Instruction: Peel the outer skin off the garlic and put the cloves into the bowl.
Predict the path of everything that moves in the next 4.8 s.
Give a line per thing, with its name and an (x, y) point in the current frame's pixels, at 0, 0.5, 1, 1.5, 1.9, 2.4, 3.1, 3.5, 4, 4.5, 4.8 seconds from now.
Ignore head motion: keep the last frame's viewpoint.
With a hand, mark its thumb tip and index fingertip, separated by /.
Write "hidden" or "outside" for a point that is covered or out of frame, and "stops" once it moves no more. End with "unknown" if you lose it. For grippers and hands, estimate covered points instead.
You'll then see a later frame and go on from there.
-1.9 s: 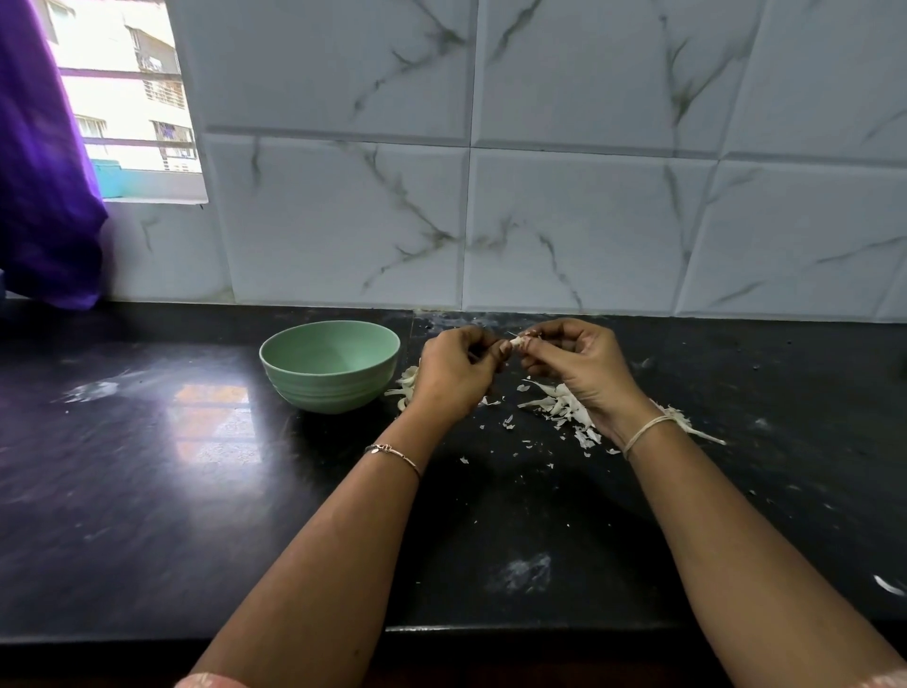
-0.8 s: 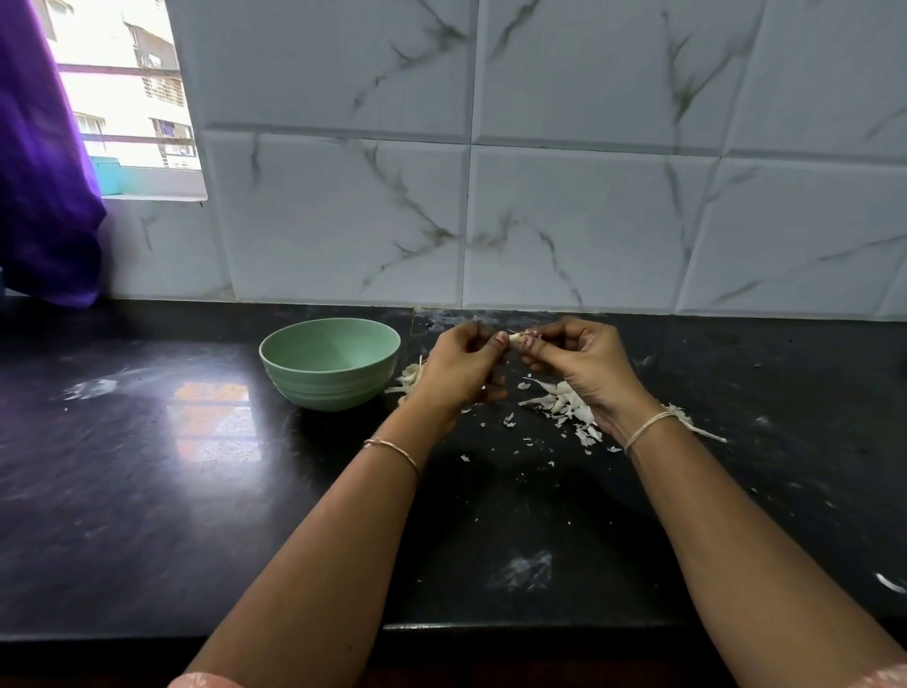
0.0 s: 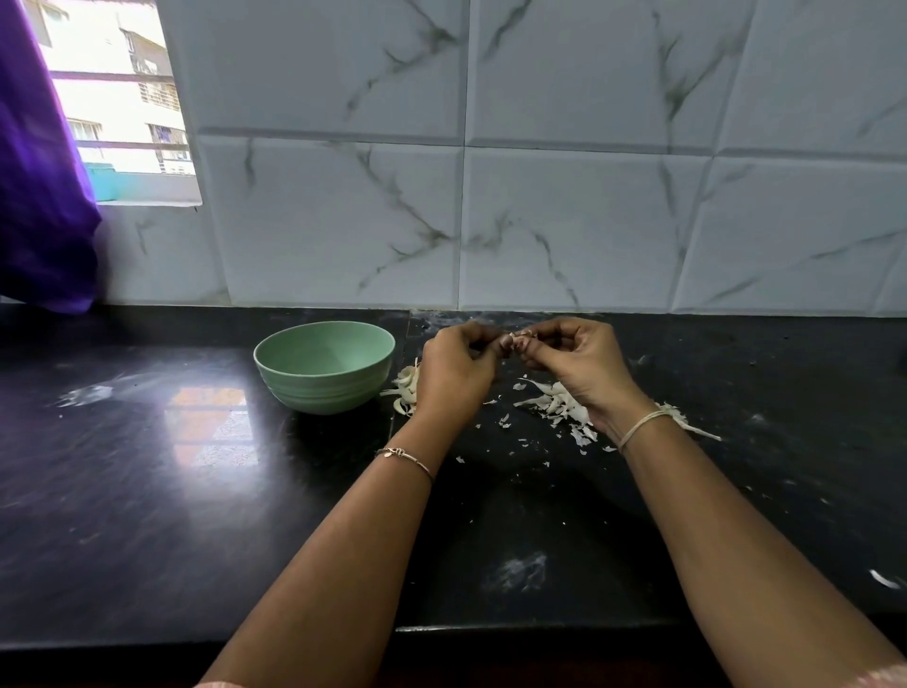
small garlic clove: (513, 339) (529, 335) (549, 336) (534, 344) (535, 346) hidden hidden hidden hidden hidden hidden
garlic bulb piece with papery skin and stem: hidden hidden hidden hidden hidden hidden (412, 395) (437, 398) (471, 378) (481, 371) (484, 374)
left hand: (501, 341)/(506, 338) (493, 332)/(488, 330) (525, 370)/(524, 363) (532, 351)/(528, 356) (525, 349)/(529, 359) (328, 309)/(337, 301) (375, 319)/(381, 317) (399, 317)/(406, 304) (467, 365)/(464, 356) (471, 369)/(472, 358) (476, 378)/(475, 359)
right hand: (516, 346)/(522, 337) (532, 340)/(537, 327) (557, 337)/(556, 328) (541, 342)/(539, 343) (552, 338)/(546, 335) (513, 378)/(516, 364) (424, 381)/(409, 376) (447, 386)/(442, 383) (477, 368)/(471, 373) (483, 376)/(486, 363) (484, 376)/(484, 367)

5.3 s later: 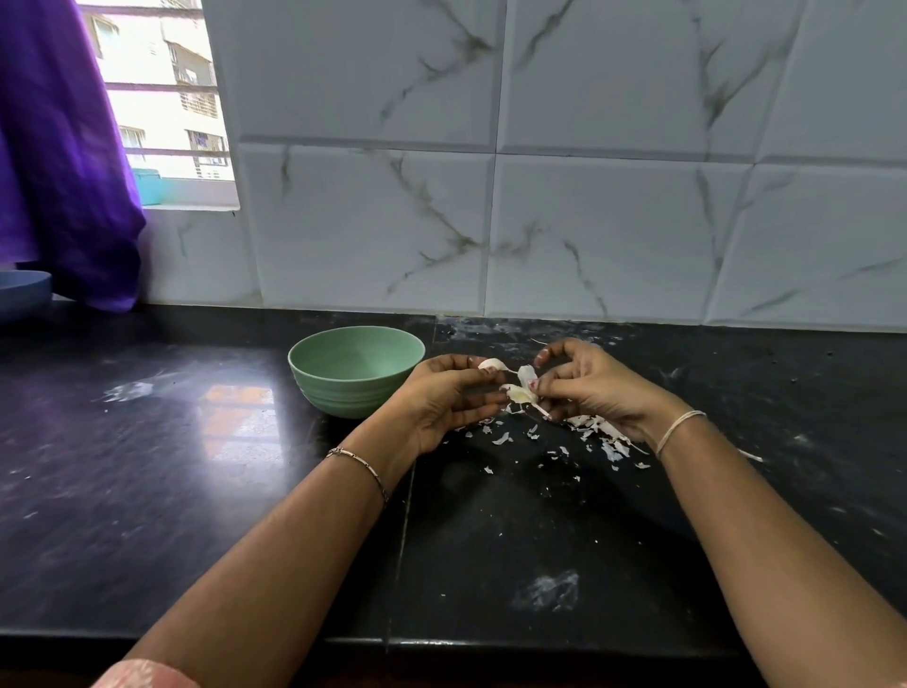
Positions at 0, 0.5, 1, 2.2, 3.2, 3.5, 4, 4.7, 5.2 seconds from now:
garlic bulb piece with papery skin and stem: (523, 390) (597, 400) hidden hidden hidden hidden hidden hidden hidden
garlic clove with thin tail: (493, 365) (507, 376) (509, 377) (535, 361) (514, 387) (510, 387) (513, 388) (520, 422) (516, 414)
left hand: (498, 374)/(494, 362) (506, 383)/(502, 375) (507, 378)/(505, 374) (489, 366)/(493, 366) (507, 387)/(506, 392) (512, 383)/(502, 391) (511, 384)/(505, 393) (485, 395)/(493, 386) (471, 368)/(481, 365)
right hand: (531, 391)/(534, 367) (605, 387)/(602, 390) (508, 390)/(510, 383) (542, 366)/(537, 364) (520, 389)/(518, 393) (516, 388)/(512, 391) (520, 388)/(516, 392) (524, 418)/(520, 412) (528, 421)/(523, 411)

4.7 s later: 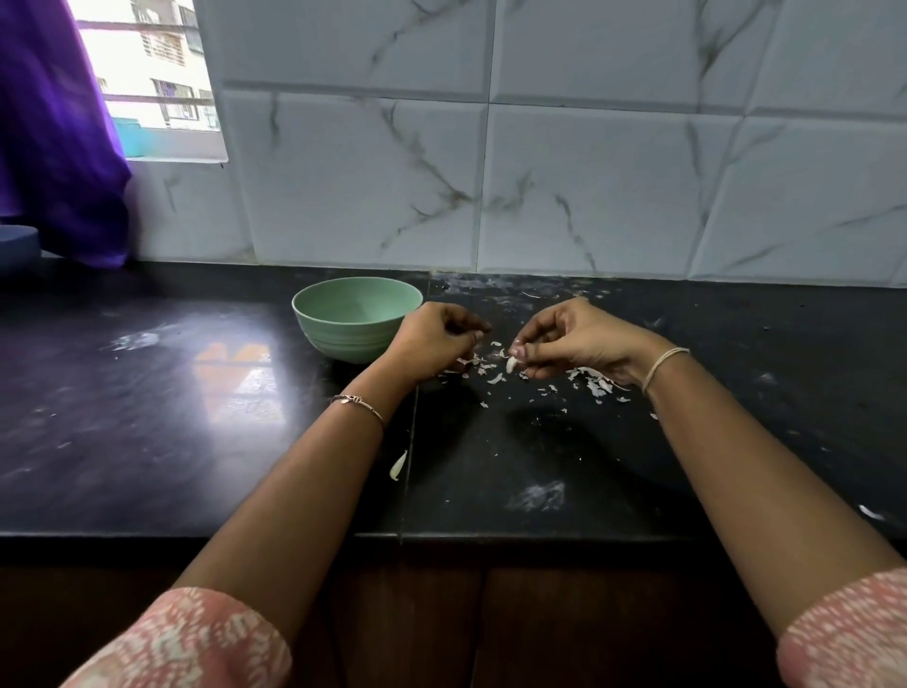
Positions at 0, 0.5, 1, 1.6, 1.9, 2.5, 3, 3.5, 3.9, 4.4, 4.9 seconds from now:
garlic clove with thin tail: (513, 362) (510, 352) (519, 391) (511, 341) (514, 344) (509, 354) (485, 329) (501, 335) (503, 329) stops
left hand: (481, 338)/(488, 331) (467, 313)/(476, 312) (477, 341)/(484, 316) (505, 347)/(503, 339) (506, 346)/(507, 341) (512, 362)/(503, 341) (487, 339)/(492, 323) (502, 341)/(494, 329) (498, 340)/(483, 316) (499, 338)/(499, 326) (499, 334)/(496, 327)
right hand: (517, 357)/(513, 353) (521, 358)/(517, 350) (520, 381)/(519, 386) (509, 345)/(516, 331) (512, 353)/(515, 330) (509, 360)/(512, 346) (539, 370)/(530, 360) (530, 336)/(520, 323) (513, 341)/(502, 319) (517, 325)/(512, 325) (514, 327)/(520, 328)

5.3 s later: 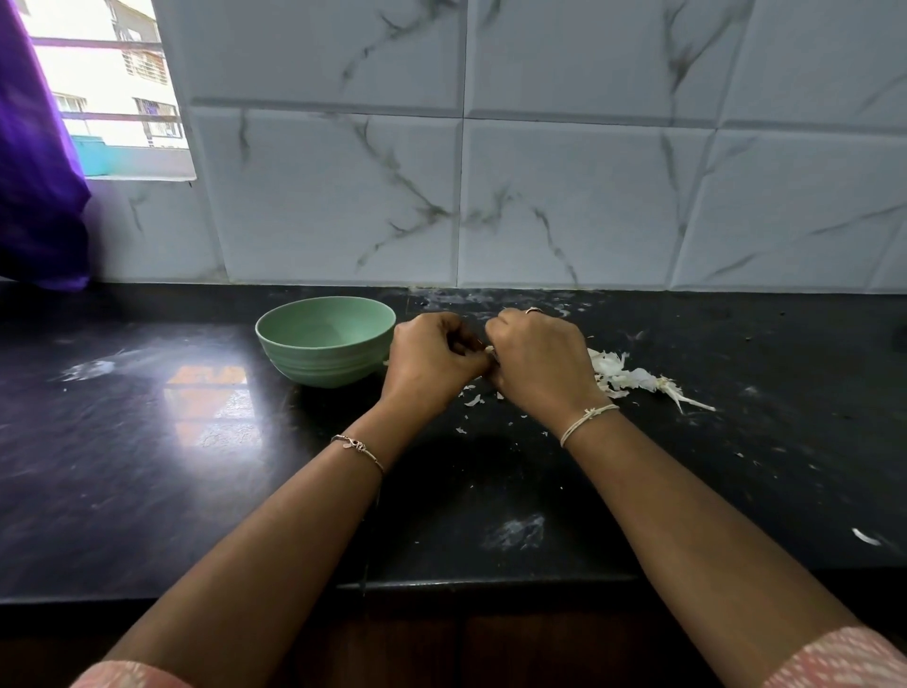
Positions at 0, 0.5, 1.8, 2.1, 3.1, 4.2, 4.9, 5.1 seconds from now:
garlic clove with thin tail: (489, 350) (485, 342) (484, 326) (475, 320) (493, 336) (561, 314) (549, 321) (542, 325)
left hand: (481, 358)/(479, 356) (475, 347)/(473, 348) (472, 335)/(479, 330) (481, 330)/(477, 327) (494, 341)/(484, 338) (532, 347)/(530, 336) (543, 325)/(542, 326) (541, 328)/(541, 328)
right hand: (503, 379)/(506, 359) (489, 347)/(499, 344) (491, 332)/(503, 336) (497, 320)/(496, 318) (497, 339)/(494, 334) (557, 324)/(566, 313) (548, 323)/(548, 325) (543, 317)/(546, 326)

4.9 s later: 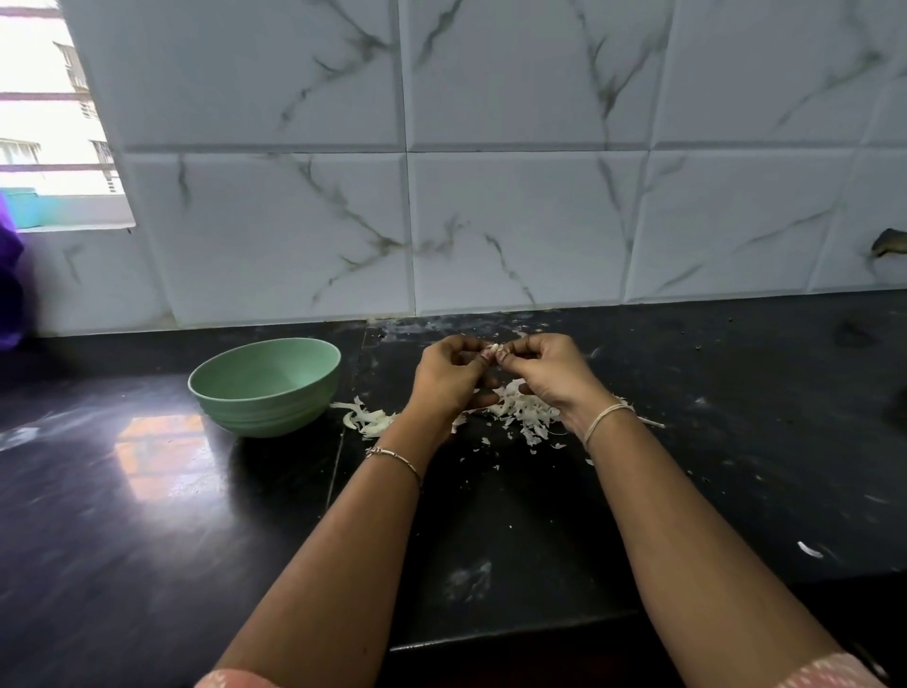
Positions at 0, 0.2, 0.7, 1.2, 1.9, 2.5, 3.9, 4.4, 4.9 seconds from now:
left hand: (490, 354)/(489, 355) (489, 357)/(489, 357) (477, 356)/(480, 356) (491, 365)/(480, 360) (479, 352)/(477, 352) (284, 306)/(281, 308) (492, 364)/(494, 354) (484, 341)/(484, 346) (498, 364)/(479, 364)
right hand: (495, 351)/(495, 353) (489, 347)/(494, 355) (515, 351)/(513, 355) (521, 352)/(515, 349) (505, 357)/(503, 340) (487, 370)/(506, 369) (523, 321)/(498, 368) (529, 324)/(501, 359) (502, 342)/(507, 364)

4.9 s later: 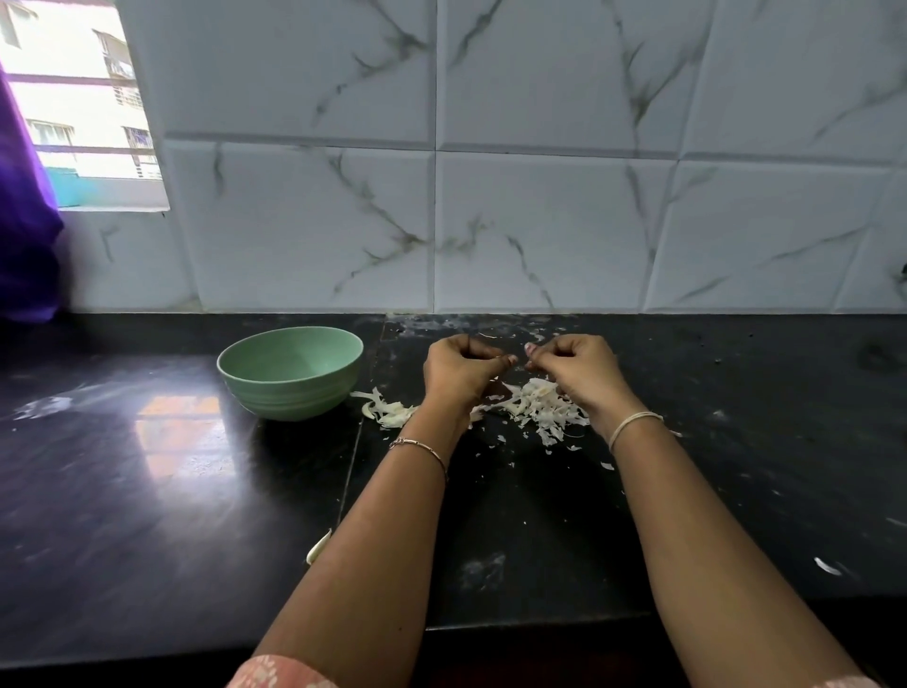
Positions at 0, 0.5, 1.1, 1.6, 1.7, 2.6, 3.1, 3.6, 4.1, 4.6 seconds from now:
left hand: (517, 363)/(499, 362) (509, 369)/(500, 363) (517, 344)/(518, 346) (514, 353)/(513, 346) (510, 354)/(510, 350) (508, 355)/(514, 361) (452, 382)/(483, 353) (360, 428)/(344, 436) (359, 445)/(370, 437) (367, 430)/(370, 427)
right hand: (523, 342)/(527, 364) (536, 335)/(525, 359) (548, 325)/(527, 355) (553, 329)/(529, 348) (550, 333)/(542, 342) (550, 323)/(546, 359) (524, 327)/(524, 369) (324, 552)/(309, 519) (348, 521)/(346, 513) (319, 516)/(314, 524)

